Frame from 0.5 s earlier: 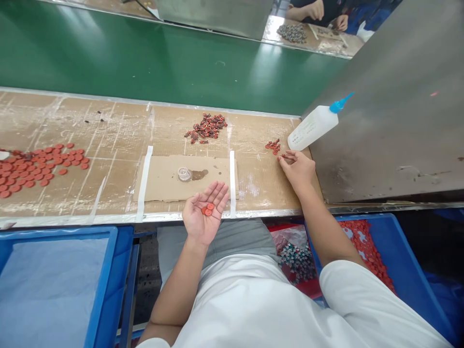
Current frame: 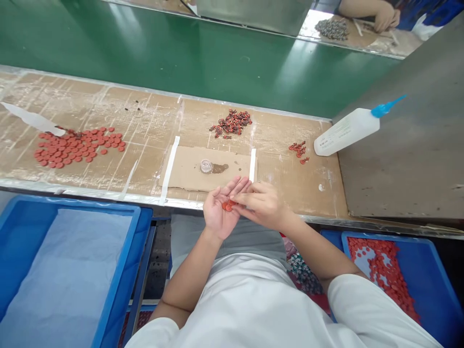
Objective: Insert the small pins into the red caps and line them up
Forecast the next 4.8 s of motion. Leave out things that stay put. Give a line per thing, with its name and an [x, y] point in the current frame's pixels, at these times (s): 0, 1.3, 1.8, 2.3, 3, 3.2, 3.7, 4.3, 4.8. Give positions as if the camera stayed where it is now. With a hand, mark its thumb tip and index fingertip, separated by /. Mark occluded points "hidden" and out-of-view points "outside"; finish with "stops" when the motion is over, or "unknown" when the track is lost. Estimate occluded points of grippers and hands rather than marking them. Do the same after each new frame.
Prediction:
round red cap: [229, 204] [213, 193] [200, 194] [197, 194] [193, 191] [193, 190] [193, 190] [193, 189] [200, 186]
small red-black pin: hidden hidden hidden [227, 138] [209, 155] [208, 154] [208, 156] [210, 150] [221, 153]
left hand: [223, 186]/[241, 178] [213, 195]/[212, 188] [198, 197]/[197, 191] [195, 198]/[194, 191] [191, 195]/[190, 189] [192, 195]/[191, 188] [192, 194]/[190, 188] [191, 194]/[190, 187] [198, 191]/[196, 183]
right hand: [237, 209]/[233, 202] [231, 188]/[226, 181] [225, 140]/[222, 138] [223, 144]/[221, 139] [207, 158]/[206, 153] [207, 158]/[206, 154] [207, 160]/[205, 157] [210, 151]/[212, 146] [221, 151]/[217, 154]

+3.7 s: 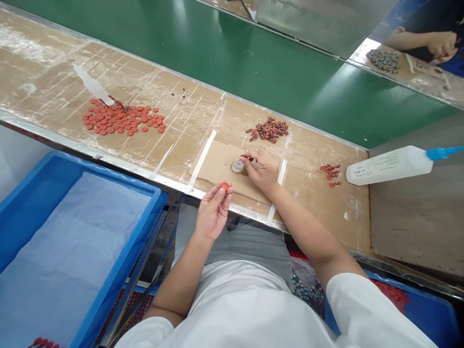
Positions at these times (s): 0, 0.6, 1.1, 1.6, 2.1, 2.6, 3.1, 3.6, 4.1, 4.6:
round red cap: [225, 187] [227, 185] [237, 185] [241, 188] [241, 190] stops
small red-black pin: [246, 157] [251, 152] [267, 158] [271, 168] [255, 189] [255, 190] stops
left hand: [224, 190]/[223, 184] [225, 190]/[223, 183] [235, 189]/[233, 181] [239, 193]/[237, 184] [240, 195]/[238, 186] [241, 196]/[239, 187] [242, 196]/[238, 187] [241, 196]/[238, 188] [242, 197]/[238, 188] [246, 200]/[239, 191]
right hand: [243, 160]/[242, 157] [252, 153]/[252, 148] [271, 155]/[261, 158] [272, 170]/[264, 170] [253, 196]/[257, 187] [252, 197]/[257, 190] [251, 198]/[255, 191] stops

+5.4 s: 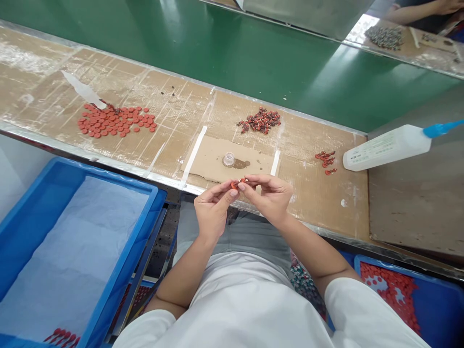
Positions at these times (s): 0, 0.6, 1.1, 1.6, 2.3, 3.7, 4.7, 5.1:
round red cap: [234, 185] [235, 186] [238, 198] [248, 188] [337, 179] [330, 179] stops
small red-black pin: [244, 181] [243, 179] [247, 189] [254, 179] [346, 181] [336, 177] stops
round red cap: hidden hidden hidden hidden [233, 202] [250, 195] [219, 191] [219, 191]
left hand: [237, 191]/[230, 181] [235, 191]/[229, 181] [238, 197]/[231, 191] [243, 192]/[239, 183] [230, 181]/[244, 180] [251, 200]/[247, 186] [218, 192]/[218, 185] [216, 193]/[217, 187]
right hand: [240, 187]/[245, 178] [241, 186]/[245, 176] [241, 195]/[243, 180] [255, 184]/[256, 178] [337, 180]/[342, 179] [252, 197]/[248, 193] [244, 131]/[239, 130] [247, 134]/[242, 133]

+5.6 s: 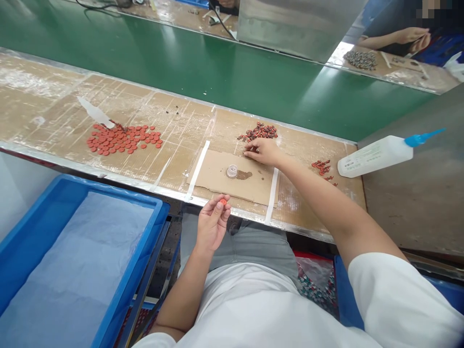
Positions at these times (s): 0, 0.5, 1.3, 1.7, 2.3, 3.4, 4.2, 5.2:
round red cap: [223, 201] [222, 201] [223, 200] [224, 199] [223, 197] [231, 195] stops
small red-black pin: [248, 150] [249, 146] [240, 161] [239, 161] [241, 158] [242, 191] [241, 193] [239, 195]
left hand: [222, 203]/[222, 197] [221, 203]/[220, 197] [223, 204]/[221, 195] [224, 202]/[222, 195] [222, 201]/[220, 193] [231, 199]/[230, 192] stops
right hand: [246, 153]/[245, 152] [245, 152]/[244, 148] [239, 163]/[237, 159] [238, 164]/[236, 162] [242, 158]/[242, 154] [242, 199]/[245, 191] [240, 201]/[241, 193] [239, 203]/[239, 195]

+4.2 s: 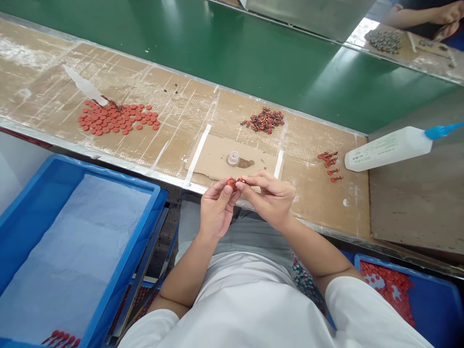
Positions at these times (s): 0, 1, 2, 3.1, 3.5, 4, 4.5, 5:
round red cap: [231, 183] [230, 184] [237, 185] [240, 191] [244, 199] [263, 190] [340, 190] [338, 185]
small red-black pin: [241, 180] [239, 182] [247, 182] [247, 183] [251, 190] [272, 181] [351, 194] [347, 187]
left hand: [229, 186]/[228, 179] [231, 189]/[227, 182] [238, 191]/[233, 183] [240, 193]/[235, 186] [246, 201]/[238, 194] [250, 191]/[249, 184] [252, 186]/[251, 181] [243, 184]/[247, 180]
right hand: [240, 188]/[242, 180] [239, 191]/[240, 182] [244, 189]/[247, 181] [247, 189]/[249, 176] [245, 196]/[247, 183] [271, 187]/[273, 179] [344, 191]/[347, 188] [341, 185]/[345, 182]

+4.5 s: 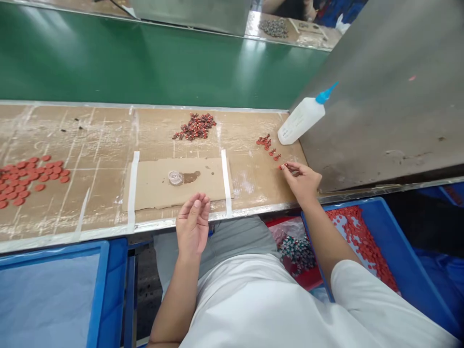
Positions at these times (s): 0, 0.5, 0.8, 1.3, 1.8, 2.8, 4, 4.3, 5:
small red-black pin: [289, 167] [286, 162] [280, 161] stops
round red cap: hidden [190, 221] [189, 221] [188, 227] [198, 220] [170, 222] [155, 224] [143, 203] [137, 195]
small red-black pin: hidden hidden hidden hidden hidden [175, 137] [184, 151] [175, 160] [176, 165]
left hand: [198, 202]/[197, 196] [188, 203]/[193, 197] [179, 205]/[197, 192] [168, 212]/[192, 197] [190, 225]/[188, 207] [168, 226]/[162, 213] [151, 227]/[151, 219] [143, 208]/[140, 199] [137, 199]/[132, 192]
right hand: [283, 167]/[286, 163] [281, 163]/[283, 158] [277, 172]/[279, 166] [199, 234]/[190, 225] [201, 222]/[203, 205] [173, 136]/[178, 138] [178, 149]/[185, 145] [173, 162]/[176, 154] [174, 170]/[171, 165]

